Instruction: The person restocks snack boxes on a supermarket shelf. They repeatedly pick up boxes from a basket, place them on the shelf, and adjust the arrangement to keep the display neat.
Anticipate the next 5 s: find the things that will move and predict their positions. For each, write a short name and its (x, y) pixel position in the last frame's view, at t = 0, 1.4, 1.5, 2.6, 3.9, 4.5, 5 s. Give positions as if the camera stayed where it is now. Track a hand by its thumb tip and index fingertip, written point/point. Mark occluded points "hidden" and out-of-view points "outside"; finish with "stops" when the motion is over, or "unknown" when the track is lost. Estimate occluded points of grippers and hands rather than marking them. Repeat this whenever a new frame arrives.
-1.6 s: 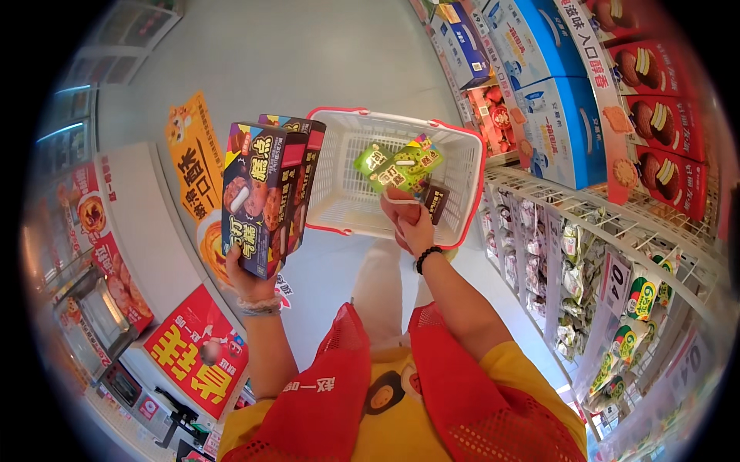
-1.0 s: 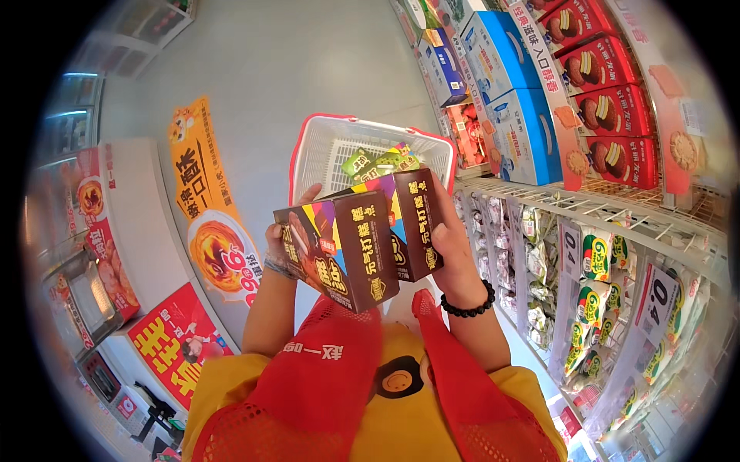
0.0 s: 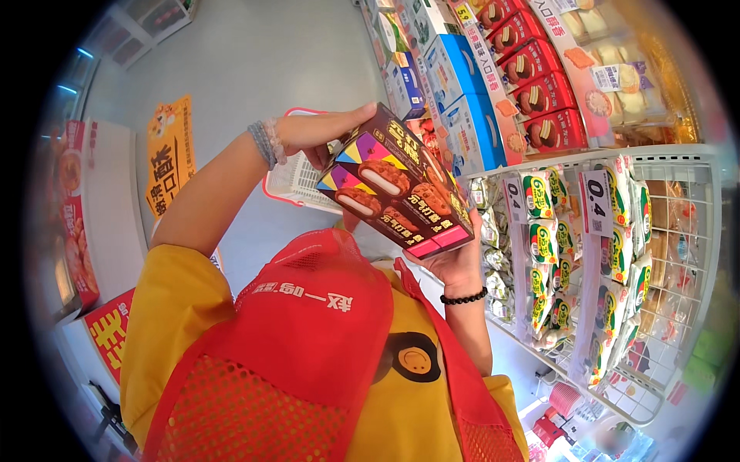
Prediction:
pair of brown snack boxes: (395, 185) (438, 164) (438, 173) hidden (729, 230) (726, 207) hidden
left hand: (377, 109)/(368, 135) (361, 84)/(417, 72) (354, 137)/(414, 68) unknown
right hand: (478, 206)/(428, 195) (509, 255)/(502, 206) (494, 265)/(528, 207) (498, 342)/(527, 300) (514, 347)/(520, 327) (513, 361)/(517, 336) (502, 328)/(497, 311)

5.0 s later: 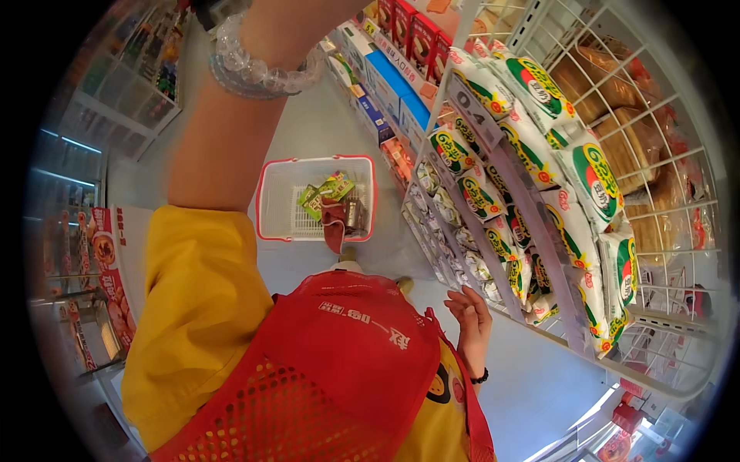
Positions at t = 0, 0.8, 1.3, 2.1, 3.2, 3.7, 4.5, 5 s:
brown snack box: (354, 215) (354, 215) (354, 208) (315, 191) hidden hidden hidden hidden
right hand: (467, 304)/(461, 288) (350, 221)/(367, 216) (356, 211)/(376, 206) (367, 197)/(372, 168) (459, 304)/(467, 285) (475, 302)/(478, 286) (476, 306)/(477, 288) (475, 309)/(476, 291)

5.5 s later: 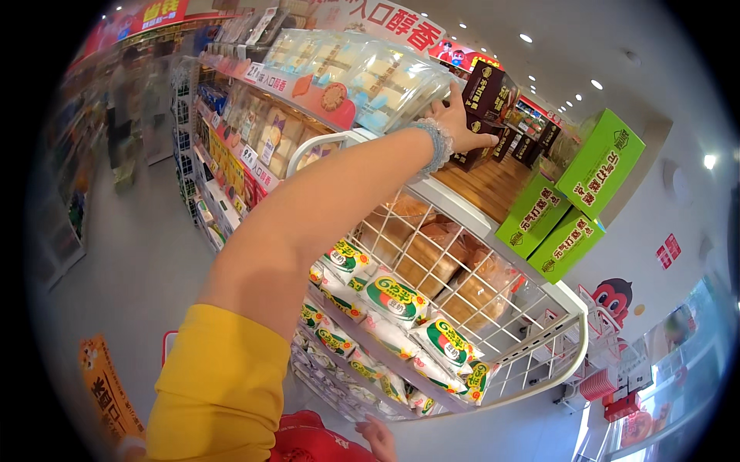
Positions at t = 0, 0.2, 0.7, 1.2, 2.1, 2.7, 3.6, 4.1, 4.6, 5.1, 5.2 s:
green snack box: hidden hidden (153, 313) (236, 370) (238, 370) (251, 362) (217, 326) (227, 340) (252, 324) (254, 331) (244, 335)
green snack box: hidden hidden (210, 364) (210, 364) (210, 364) (222, 370) (188, 335) (185, 319) (165, 312) (173, 325) (176, 329)
left hand: (497, 142)/(454, 82) (449, 170)/(446, 121) (198, 376)/(178, 348) (226, 381)/(216, 393) (221, 374)/(227, 388) (229, 373)/(228, 381) (191, 342)/(194, 341) (195, 334)/(192, 323) (158, 318)/(163, 306) (167, 330)/(171, 318) (172, 335)/(175, 321)
right hand: (364, 429)/(363, 417) (349, 423)/(349, 413) (260, 404)/(258, 400) (249, 400)/(251, 399) (274, 376)/(278, 381) (286, 376)/(287, 382) (250, 340)/(248, 339) (244, 364)/(247, 355) (255, 350)/(233, 337) (268, 346)/(239, 341) (274, 343)/(249, 339)

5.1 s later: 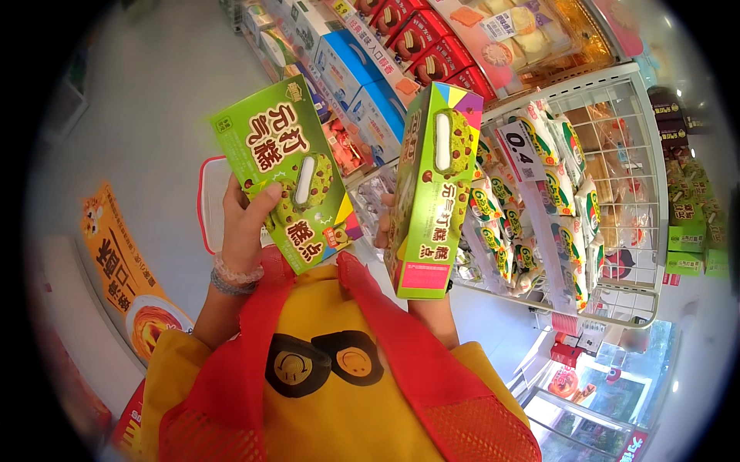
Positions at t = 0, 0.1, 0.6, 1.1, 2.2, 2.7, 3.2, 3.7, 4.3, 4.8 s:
green snack box: (436, 191) (409, 189) (395, 183) (416, 183) (390, 179) (411, 183) (361, 184) (408, 176) (336, 202) (282, 161)
green snack box: (287, 176) (296, 182) (288, 170) (281, 159) (280, 186) (267, 162) (251, 139) (291, 144) (332, 101) outside
left hand: (273, 186)/(269, 160) (283, 193)/(278, 163) (318, 214)/(292, 172) (312, 221)/(286, 165) (294, 175)/(296, 151) (269, 164)/(265, 146) (275, 175)/(269, 143) (280, 152)/(277, 126) (332, 246)/(312, 151) (273, 218)/(306, 138)
right hand: (438, 208)/(388, 194) (443, 204)/(399, 190) (412, 238)/(429, 194) (427, 244)/(427, 205) (426, 212)/(401, 193) (442, 214)/(416, 189) (383, 208)/(358, 186) (436, 195)/(419, 163) (359, 232)/(380, 157) (379, 302)/(453, 128)

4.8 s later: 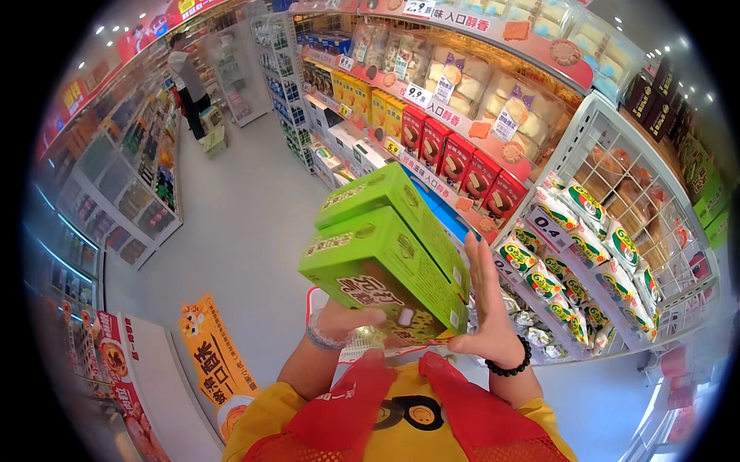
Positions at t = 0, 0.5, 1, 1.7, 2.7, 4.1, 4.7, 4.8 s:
green snack box: (379, 281) (382, 229) (369, 231) (407, 189) (439, 187) (659, 115) (658, 122) (658, 126)
green snack box: (387, 202) (332, 241) (312, 280) (351, 224) (389, 203) (675, 68) (672, 85) (675, 91)
left hand: (377, 313)/(392, 266) (340, 238)/(387, 212) (343, 250)/(382, 220) (350, 236)/(393, 216) (360, 226)/(400, 202) (601, 63)/(594, 43) (637, 96)/(624, 77) (638, 104)/(625, 83)
right hand: (445, 356)/(478, 239) (377, 332)/(419, 261) (372, 334)/(412, 237) (386, 275)/(434, 196) (398, 264)/(446, 187) (718, 162)/(712, 134) (703, 136)/(709, 132) (704, 141)/(712, 138)

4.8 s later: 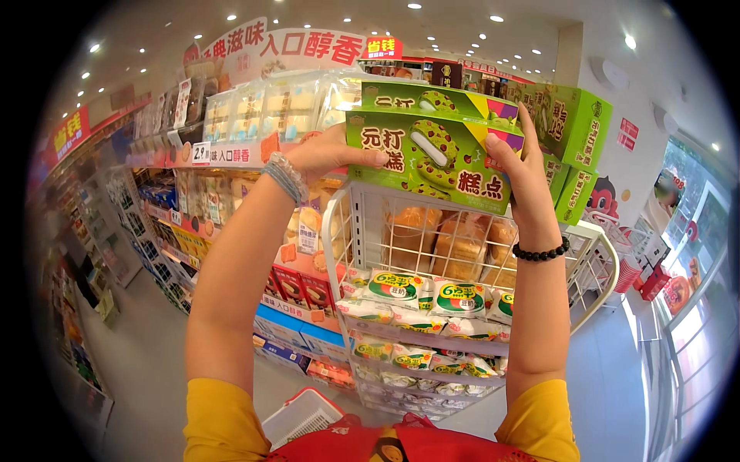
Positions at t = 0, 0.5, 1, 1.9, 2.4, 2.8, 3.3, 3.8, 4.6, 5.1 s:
green snack box: (430, 159) (445, 171) (443, 161) (448, 163) (449, 158) (450, 157) (460, 157) (322, 284) hidden hidden
green snack box: (437, 102) (456, 119) (452, 120) (475, 123) (479, 123) (477, 123) (492, 127) hidden hidden hidden
left hand: (389, 159)/(383, 135) (402, 167)/(395, 137) (407, 166)/(373, 111) (443, 167)/(442, 102) (445, 166)/(446, 117) (446, 171)/(448, 118) (466, 170)/(468, 117) (241, 346)/(257, 220) (309, 454)/outside (319, 442)/outside
right hand: (491, 135)/(514, 111) (494, 159)/(527, 134) (485, 173)/(503, 129) (485, 184)/(471, 141) (484, 178)/(477, 140) (484, 180)/(490, 135) (483, 224)/(487, 174) (321, 370)/(338, 311) (361, 444)/(363, 425) (367, 432)/(370, 430)

